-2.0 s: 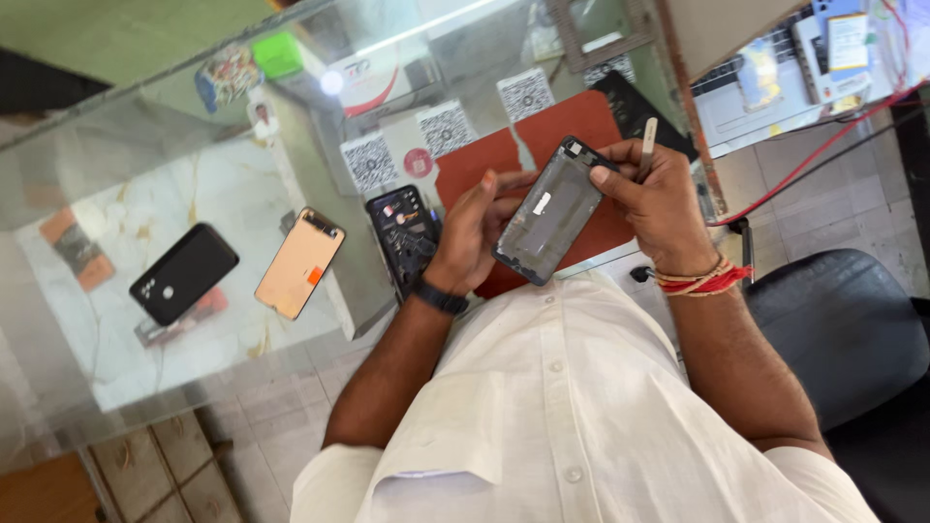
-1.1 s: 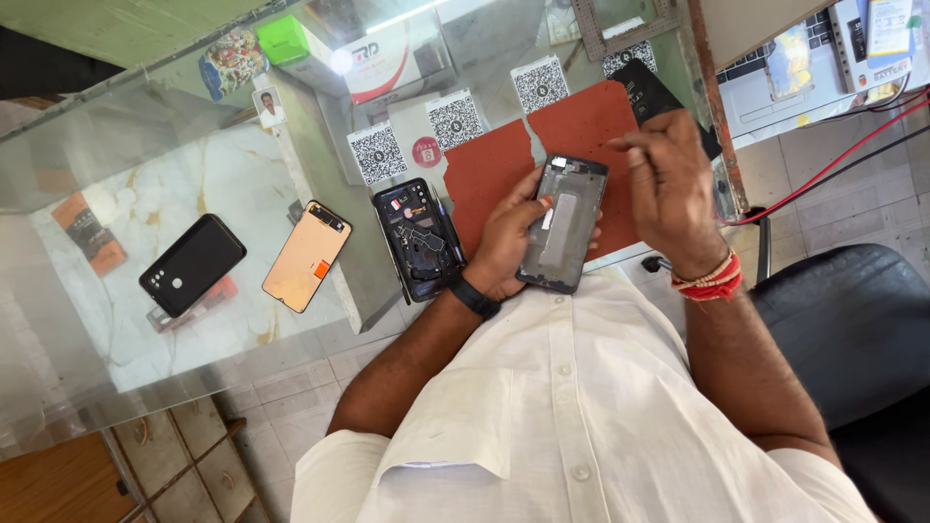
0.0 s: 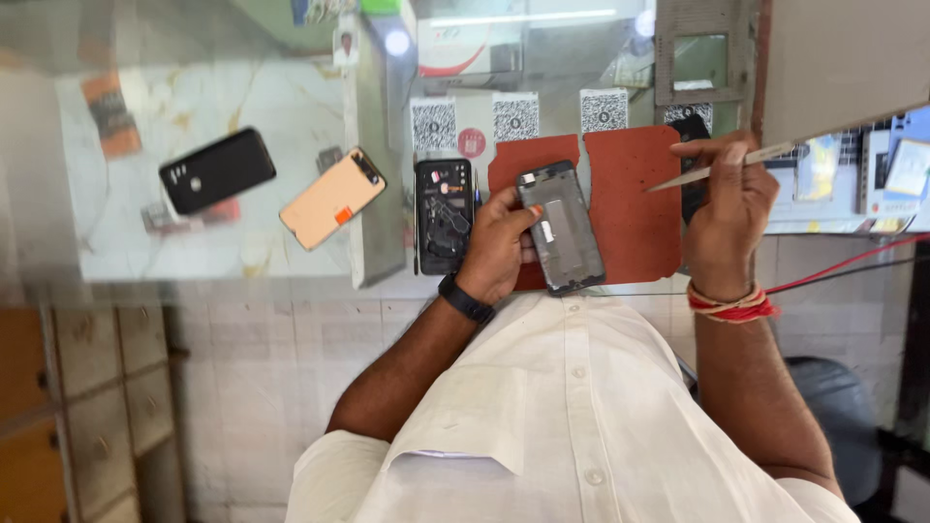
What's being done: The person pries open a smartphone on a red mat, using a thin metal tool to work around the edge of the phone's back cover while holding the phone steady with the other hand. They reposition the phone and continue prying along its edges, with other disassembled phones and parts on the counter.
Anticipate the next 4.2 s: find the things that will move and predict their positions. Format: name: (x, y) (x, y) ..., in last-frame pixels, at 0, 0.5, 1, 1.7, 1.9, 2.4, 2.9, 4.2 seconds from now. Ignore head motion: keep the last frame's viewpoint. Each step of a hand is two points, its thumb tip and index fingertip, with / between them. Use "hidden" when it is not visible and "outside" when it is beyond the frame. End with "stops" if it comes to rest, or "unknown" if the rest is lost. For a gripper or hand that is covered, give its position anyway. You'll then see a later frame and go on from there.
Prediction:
thin metal tweezers: (719, 169) (599, 198) (592, 205) (590, 210) (590, 210) (587, 217) stops
left hand: (537, 207)/(546, 194) (552, 214)/(549, 197) stops
right hand: (740, 141)/(680, 159) (565, 203)/(564, 196) (554, 208)/(553, 192) (553, 208)/(553, 200) stops

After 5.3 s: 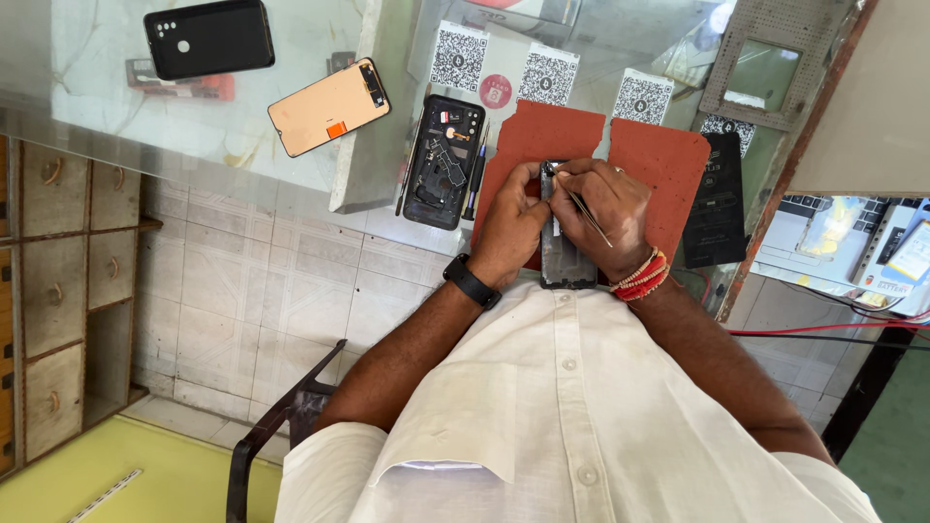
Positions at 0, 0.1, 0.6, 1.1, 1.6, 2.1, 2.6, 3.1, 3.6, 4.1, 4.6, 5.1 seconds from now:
dark grey smartphone frame: (568, 227) (568, 225) (569, 217) (582, 211) (583, 228) (588, 207) stops
thin metal tweezers: (584, 212) (584, 212) (618, 185) (579, 169) (574, 213) (722, 124) (636, 176) (612, 211) (606, 214) (603, 217) (596, 229) (592, 230)
left hand: (551, 201)/(557, 167) (552, 201)/(556, 167) (555, 190)/(554, 163) (566, 191)/(560, 156) (572, 202)/(562, 162) (565, 182)/(563, 155) (571, 196)/(579, 174) (573, 197)/(587, 185) stops
right hand: (555, 180)/(566, 183) (556, 179)/(567, 182) (587, 153)/(592, 161) (572, 157)/(559, 149) (571, 160)/(569, 151) (702, 100)/(704, 134) (604, 182)/(604, 176) (570, 208)/(575, 196) (563, 210)/(568, 203) (561, 208)/(567, 205) stops

